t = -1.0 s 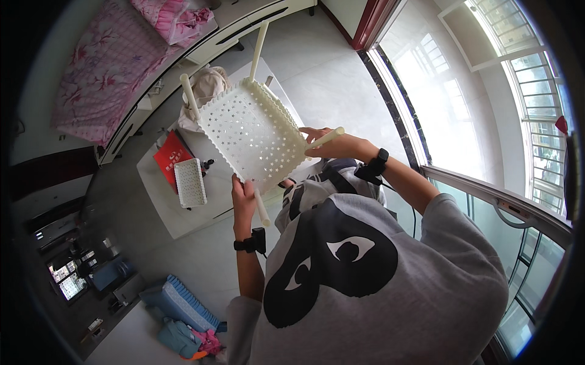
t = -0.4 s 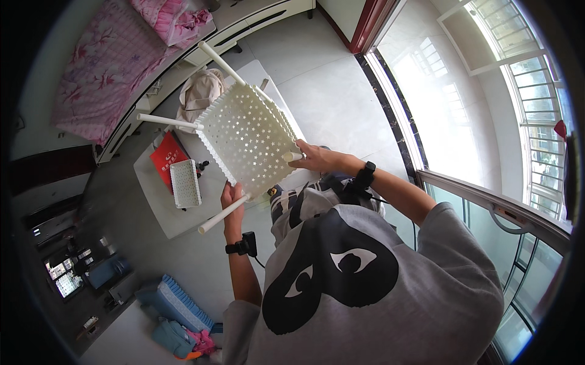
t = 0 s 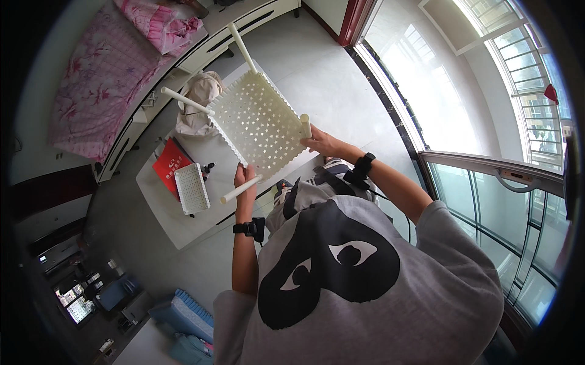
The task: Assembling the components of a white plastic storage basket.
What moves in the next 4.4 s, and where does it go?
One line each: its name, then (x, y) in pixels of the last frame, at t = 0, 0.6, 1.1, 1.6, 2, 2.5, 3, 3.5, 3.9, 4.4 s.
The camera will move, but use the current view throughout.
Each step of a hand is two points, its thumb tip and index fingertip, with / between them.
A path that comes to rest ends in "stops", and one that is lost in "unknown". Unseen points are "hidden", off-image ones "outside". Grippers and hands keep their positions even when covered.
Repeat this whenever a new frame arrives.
left hand: (249, 165)/(249, 168) (250, 160)/(255, 167) (247, 155)/(253, 155) (251, 155)/(260, 157) stops
right hand: (301, 140)/(301, 133) (305, 140)/(298, 128) (300, 132)/(304, 132) (315, 122)/(305, 124) (305, 124)/(300, 126) (306, 123)/(299, 127) (305, 124)/(296, 128) (306, 125)/(296, 131) (304, 125)/(295, 125) (302, 122)/(292, 127)

